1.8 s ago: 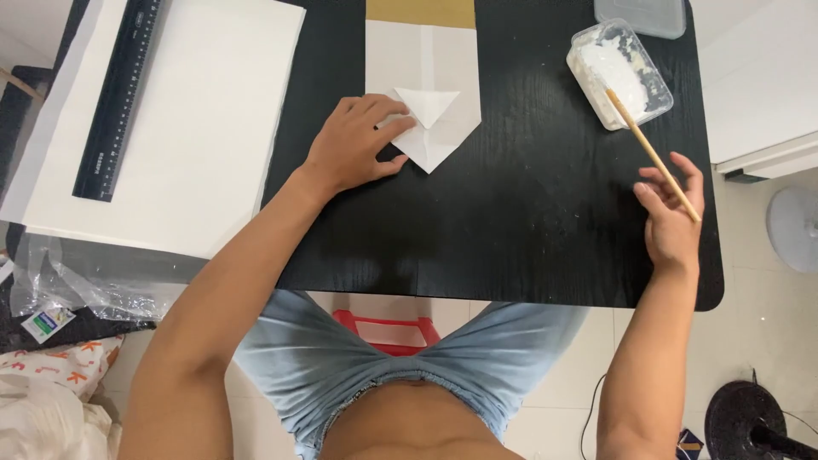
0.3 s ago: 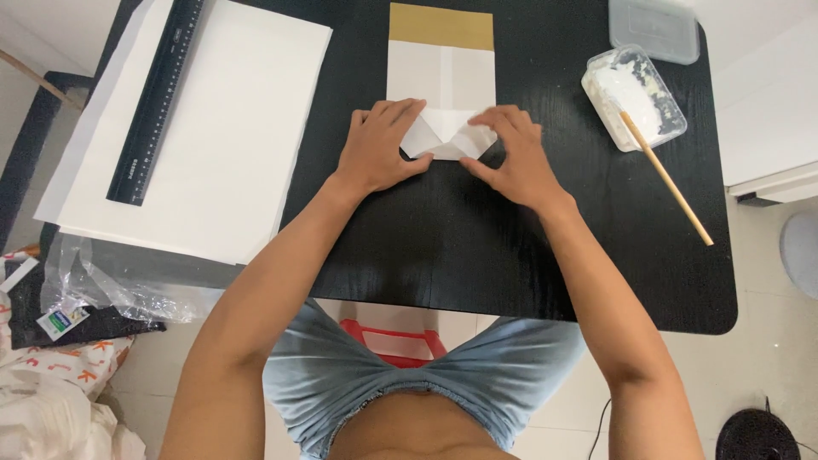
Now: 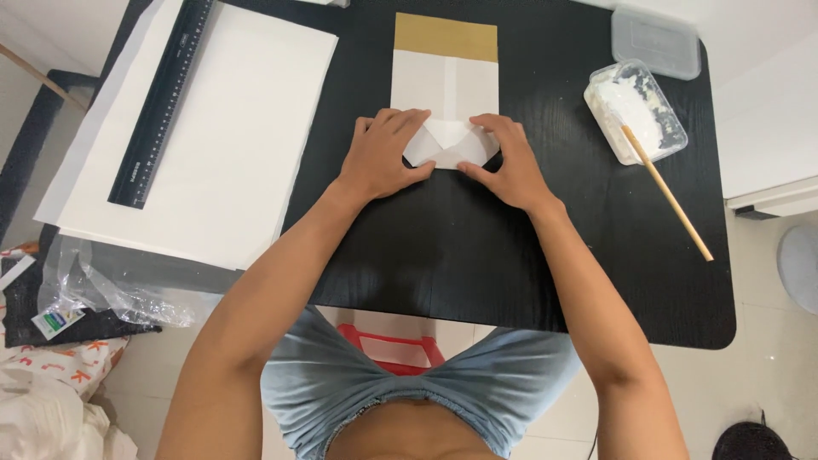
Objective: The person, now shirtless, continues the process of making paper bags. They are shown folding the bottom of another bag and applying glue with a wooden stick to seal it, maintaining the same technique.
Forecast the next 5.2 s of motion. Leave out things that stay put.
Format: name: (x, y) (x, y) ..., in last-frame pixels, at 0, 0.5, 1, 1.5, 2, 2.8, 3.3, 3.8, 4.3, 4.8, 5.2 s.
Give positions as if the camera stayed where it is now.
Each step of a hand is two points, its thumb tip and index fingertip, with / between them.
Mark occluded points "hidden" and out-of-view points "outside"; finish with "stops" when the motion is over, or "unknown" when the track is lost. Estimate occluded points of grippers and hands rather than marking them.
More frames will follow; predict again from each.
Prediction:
left hand: (435, 161)/(430, 114) (433, 159)/(432, 118) (435, 163)/(436, 120) (430, 176)/(435, 144) (447, 208)/(453, 175) (458, 208)/(456, 153) (459, 211)/(455, 154) (456, 209)/(458, 160) (453, 216)/(442, 163) stops
right hand: (460, 165)/(471, 122) (464, 162)/(460, 156) (458, 167)/(448, 151) (459, 172)/(462, 118) (457, 176)/(464, 117) (461, 203)/(464, 164) (460, 206)/(476, 170) (462, 170)/(454, 138) (460, 169)/(446, 138) stops

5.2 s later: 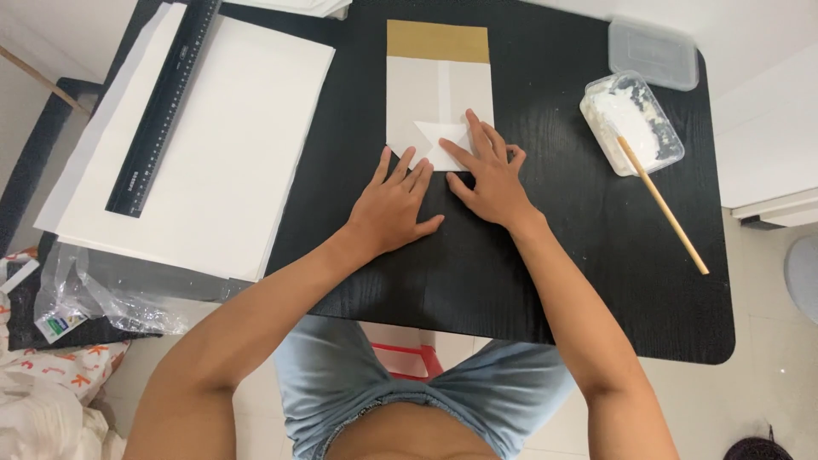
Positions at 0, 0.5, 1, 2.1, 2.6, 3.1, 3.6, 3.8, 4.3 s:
white paper bag: (440, 112) (441, 112) (443, 119) (441, 132) (441, 129) stops
brown cardboard template: (437, 41) (439, 41) (445, 49) (438, 61) (438, 52) stops
left hand: (446, 219)/(431, 167) (440, 192)/(433, 160) (429, 162)/(430, 147) (421, 151)/(423, 146) (423, 158)/(424, 150) (423, 160)/(424, 156) (416, 171)/(415, 167) (418, 183)/(410, 178) (415, 175)/(417, 161)
right hand: (450, 174)/(439, 143) (450, 174)/(442, 144) (461, 163)/(461, 134) (456, 170)/(461, 144) (456, 160)/(461, 149) (455, 160)/(459, 149) (458, 174)/(469, 164) (467, 187)/(473, 181) (476, 177)/(475, 173)

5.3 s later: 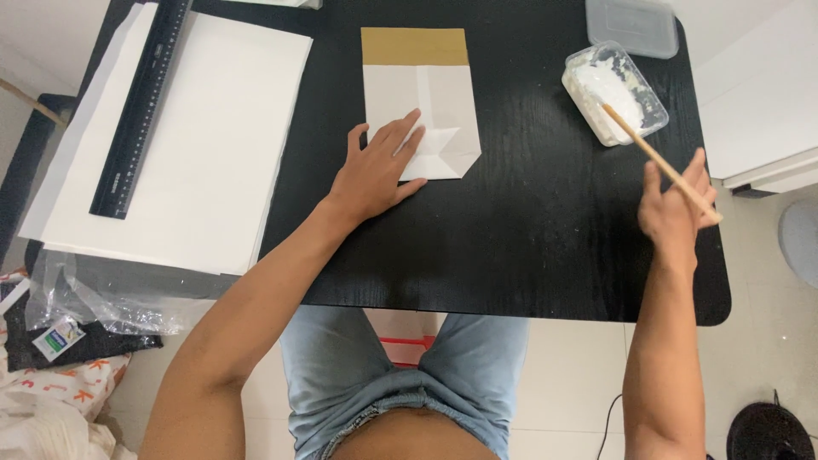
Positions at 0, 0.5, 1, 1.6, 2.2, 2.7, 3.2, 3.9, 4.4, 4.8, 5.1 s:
wooden glue brush: (654, 157) (718, 103) (648, 116) (707, 102) (613, 135) (545, 146) (542, 154) (683, 140) (654, 160) (638, 175) (638, 175)
white paper bag: (422, 120) (423, 118) (422, 116) (424, 118) (423, 118) (419, 119) (420, 119) (420, 119) (420, 125) (411, 130) (401, 140)
brown cardboard template: (414, 46) (418, 44) (415, 42) (419, 44) (415, 45) (411, 46) (410, 45) (416, 44) (411, 51) (405, 56) (393, 63)
left hand: (423, 180)/(420, 129) (422, 176)/(427, 150) (419, 175)/(423, 154) (422, 180)/(422, 158) (420, 176)/(417, 159) (419, 176)/(413, 159) (422, 176)/(416, 153) (427, 151)/(427, 134) (423, 159)/(432, 145) (415, 188)/(411, 165) (412, 243)/(398, 192)
right hand: (651, 163)/(701, 150) (720, 95)/(702, 97) (662, 111)/(645, 116) (688, 105)/(680, 107) (614, 137)/(607, 135) (551, 149)/(540, 147) (547, 159)/(538, 154) (674, 145)/(671, 133) (627, 202)/(651, 169) (623, 242)/(644, 217) (562, 264)/(580, 240)

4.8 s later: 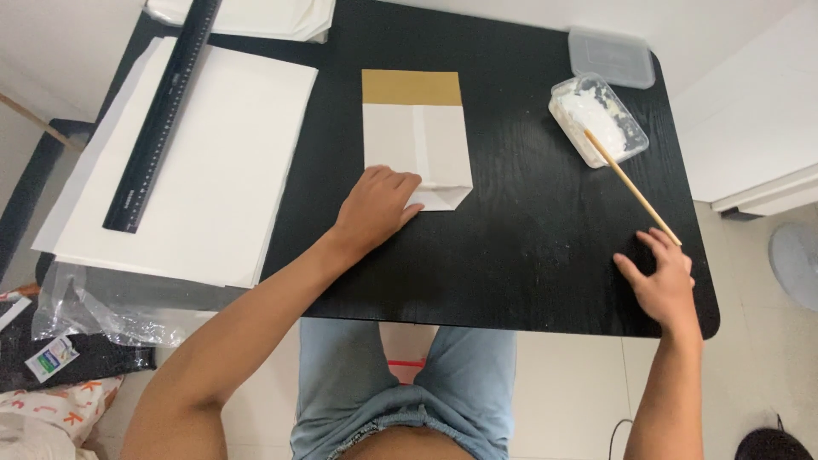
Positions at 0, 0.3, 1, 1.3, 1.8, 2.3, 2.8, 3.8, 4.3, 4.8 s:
white paper bag: (417, 155) (407, 163) (415, 279) (425, 269) (442, 258) (394, 265) (387, 239) (416, 239) (600, 229) (431, 84)
brown cardboard template: (412, 88) (401, 94) (415, 196) (416, 190) (417, 173) (348, 164) (332, 147) (366, 138) (376, 150) (386, 183)
left hand: (420, 208)/(416, 187) (417, 259)/(404, 211) (390, 341)/(400, 327) (402, 319)/(407, 313) (444, 358)/(436, 321) (353, 115)/(300, 161) (325, 100)/(266, 149) (375, 85)/(307, 132) (331, 47)/(301, 93) (245, 90)/(242, 59)
right hand: (618, 259)/(636, 235) (561, 281)/(577, 257) (466, 328)/(443, 321) (493, 304)/(465, 299) (486, 288)/(473, 280) (458, 308)/(442, 307) (434, 301)/(431, 287) (454, 308)/(459, 331) (643, 292)/(650, 269) (499, 111)/(529, 91)

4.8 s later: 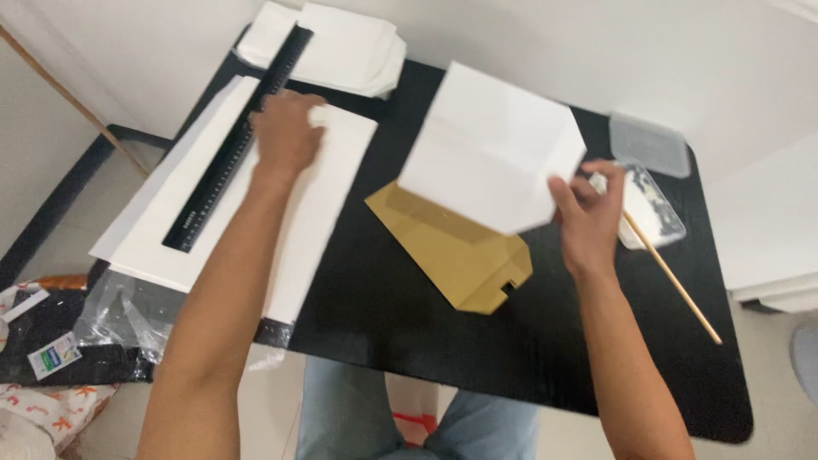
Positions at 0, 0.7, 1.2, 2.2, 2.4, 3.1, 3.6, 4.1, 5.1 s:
white paper bag: (492, 148) (343, 31) (342, 34) (340, 27) (341, 27) (337, 26) (345, 48) stops
black ruler: (238, 138) (227, 78) (234, 100) (236, 112) (237, 115) (240, 115) (243, 112) (246, 113) (237, 122)
left hand: (316, 128)/(319, 101) (241, 96)/(220, 58) (263, 110)/(248, 74) (266, 115)/(260, 97) (267, 118)/(261, 100) (268, 118)/(263, 101) (264, 119)/(264, 99) (260, 121)/(263, 101) (314, 131)/(317, 122)
right hand: (553, 181)/(583, 167) (379, 38)/(393, 19) (355, 64)/(374, 46) (346, 82)/(367, 66) (346, 82)/(367, 57) (342, 93)/(355, 35) (325, 247)/(310, 235) (324, 243)/(316, 236) (419, 262)/(421, 260)

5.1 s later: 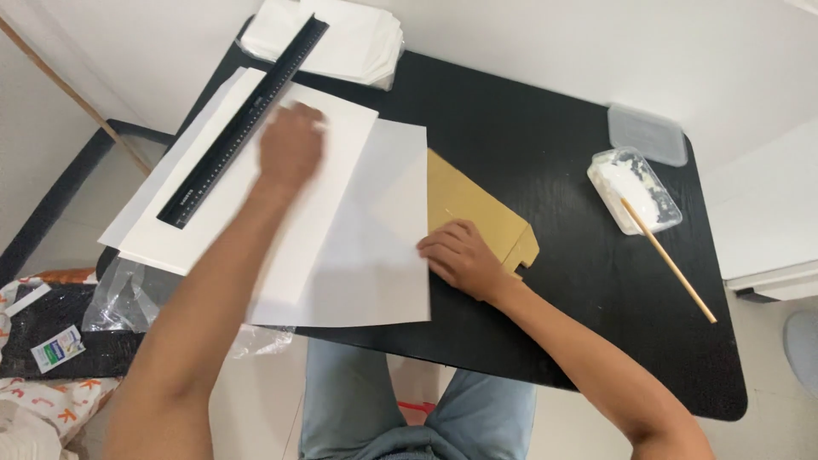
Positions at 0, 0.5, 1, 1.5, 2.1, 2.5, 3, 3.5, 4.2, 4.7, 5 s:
brown cardboard template: (473, 211) (544, 307) (581, 343) (519, 200) (486, 215) stops
single white paper sheet: (364, 230) (417, 216) (450, 224) (433, 248) (468, 256) (459, 252) stops
left hand: (316, 130)/(318, 121) (446, 210)/(450, 193) (465, 233)/(465, 208) (397, 219)/(395, 200) (412, 207)/(412, 193) (415, 207)/(423, 195) (399, 194)/(399, 178) (341, 236)/(352, 218) (189, 283)/(183, 277) (196, 274)/(192, 270) (196, 272)/(193, 268)
right hand: (420, 258)/(423, 256) (529, 338)/(585, 276) (612, 348)/(635, 351) (562, 206)/(568, 182) (517, 219)/(538, 200) (529, 228)/(531, 224) stops

